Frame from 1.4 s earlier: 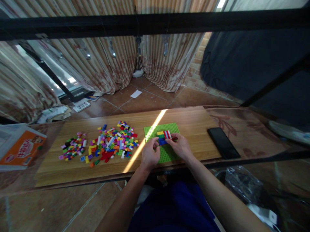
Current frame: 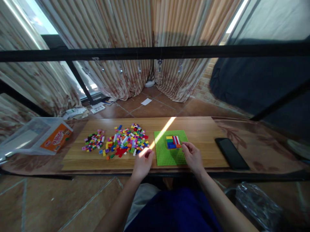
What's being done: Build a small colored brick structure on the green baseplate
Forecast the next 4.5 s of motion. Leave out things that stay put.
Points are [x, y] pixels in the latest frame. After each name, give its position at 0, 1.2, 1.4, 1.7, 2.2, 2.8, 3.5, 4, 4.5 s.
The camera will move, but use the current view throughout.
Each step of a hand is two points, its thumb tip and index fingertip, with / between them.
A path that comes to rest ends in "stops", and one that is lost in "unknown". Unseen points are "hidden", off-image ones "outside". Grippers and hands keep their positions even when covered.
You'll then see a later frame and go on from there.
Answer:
small red brick: hidden [150, 137] [168, 140] [171, 142] stops
left hand: [152, 152]/[153, 156] [132, 153]/[133, 152] [133, 153]/[134, 152] [133, 153]/[134, 152] [133, 153]/[134, 152] [133, 153]/[134, 153] [133, 154]/[134, 153] [117, 165]/[117, 162] [119, 165]/[120, 162]
right hand: [182, 145]/[180, 144] [152, 139]/[151, 139] [169, 141]/[167, 140] [173, 143]/[170, 142] [174, 143]/[171, 143] [172, 140]/[177, 134] [172, 141]/[177, 135] [158, 148]/[158, 144] [135, 155]/[134, 150]

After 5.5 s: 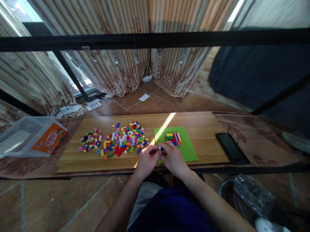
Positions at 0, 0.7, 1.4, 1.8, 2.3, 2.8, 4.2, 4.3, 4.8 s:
white brick: [160, 149] [162, 154] [163, 148] [167, 141] stops
left hand: [161, 152]/[162, 150] [167, 159]/[166, 153] [165, 153]/[165, 148] [169, 146]/[170, 142] [170, 144]/[170, 142] [171, 142]/[170, 141] [152, 160]/[154, 160] [144, 161]/[146, 158] [130, 152]/[130, 147]
right hand: [162, 154]/[156, 147] [164, 154]/[163, 155] [178, 159]/[176, 158] [184, 159]/[182, 157] [185, 147]/[184, 142] [182, 148]/[179, 142] [157, 163]/[153, 161] [160, 156]/[156, 150] [165, 149]/[168, 135]

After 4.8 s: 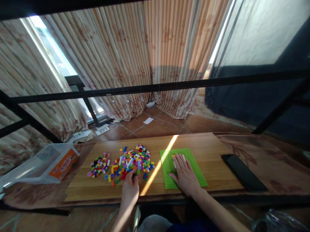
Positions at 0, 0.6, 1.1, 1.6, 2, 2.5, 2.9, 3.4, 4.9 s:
multicolored brick stack: hidden hidden hidden hidden hidden [144, 165] [147, 169] [149, 174] [152, 180]
long red brick: hidden hidden hidden hidden hidden hidden [141, 172] [145, 176] [141, 185]
left hand: [138, 177]/[137, 171] [122, 177]/[118, 171] [129, 169]/[122, 165] [142, 154]/[139, 148] [141, 150]/[142, 147] [143, 169]/[142, 160] [145, 177]/[144, 164] [151, 179]/[149, 170] [150, 182]/[148, 177]
right hand: [172, 173]/[174, 158] [170, 174]/[171, 160] [169, 174]/[171, 160] [170, 173]/[171, 160] [170, 173]/[170, 160] [156, 167]/[154, 165] [149, 171]/[149, 169] [152, 172]/[150, 171] [155, 172]/[154, 177]

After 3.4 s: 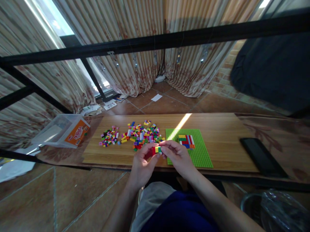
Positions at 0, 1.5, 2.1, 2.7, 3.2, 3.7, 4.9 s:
multicolored brick stack: [158, 150] [160, 155] [158, 153] [159, 153] [156, 153] [156, 156] [157, 156]
long red brick: [154, 151] [148, 158] hidden hidden hidden hidden [155, 153]
left hand: [160, 154]/[158, 146] [158, 156]/[156, 151] [158, 153]/[154, 150] [155, 148]/[153, 144] [156, 148]/[155, 145] [155, 150]/[154, 147] [155, 153]/[156, 148]
right hand: [162, 148]/[159, 146] [164, 148]/[162, 152] [161, 147]/[161, 155] [158, 144]/[157, 147] [157, 146]/[156, 153] [157, 148]/[157, 155] [155, 149]/[155, 154]

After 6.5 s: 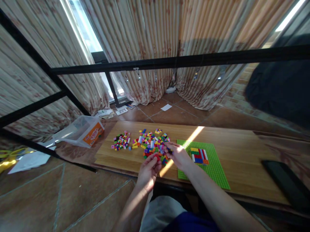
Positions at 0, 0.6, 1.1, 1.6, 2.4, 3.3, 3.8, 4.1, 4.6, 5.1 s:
multicolored brick stack: [169, 151] [160, 138] hidden hidden hidden hidden hidden hidden hidden hidden
long red brick: [156, 157] [156, 164] [158, 163] [170, 168] [165, 151] hidden hidden hidden hidden hidden
left hand: [156, 158]/[156, 154] [157, 164]/[155, 162] [161, 165]/[158, 159] [162, 163]/[161, 158] [137, 154]/[141, 145] [137, 151]/[142, 143] [149, 166]/[142, 152] [147, 161]/[144, 149] [148, 159]/[148, 152] [151, 159]/[150, 152]
right hand: [166, 144]/[166, 145] [155, 138]/[153, 136] [161, 148]/[157, 146] [168, 170]/[166, 166] [164, 150]/[162, 146] [157, 166]/[152, 164] [168, 167]/[165, 167] [166, 164]/[162, 163] [156, 163]/[155, 161] [162, 161]/[161, 162]

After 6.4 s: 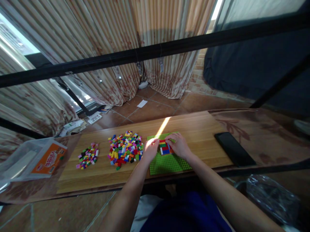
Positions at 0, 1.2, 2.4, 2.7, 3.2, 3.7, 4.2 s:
long red brick: [163, 141] [163, 142] [162, 132] [167, 139] [163, 143] [163, 147] [163, 147]
left hand: [158, 140]/[161, 145] [158, 141]/[161, 143] [150, 156]/[153, 156] [157, 153]/[158, 150] [160, 156]/[161, 150] [162, 152]/[163, 151] [162, 151]/[163, 151]
right hand: [166, 140]/[165, 142] [165, 139]/[165, 142] [160, 133]/[161, 136] [168, 142]/[164, 138] [164, 144]/[161, 143] [160, 142]/[160, 142] [160, 143]/[161, 144]

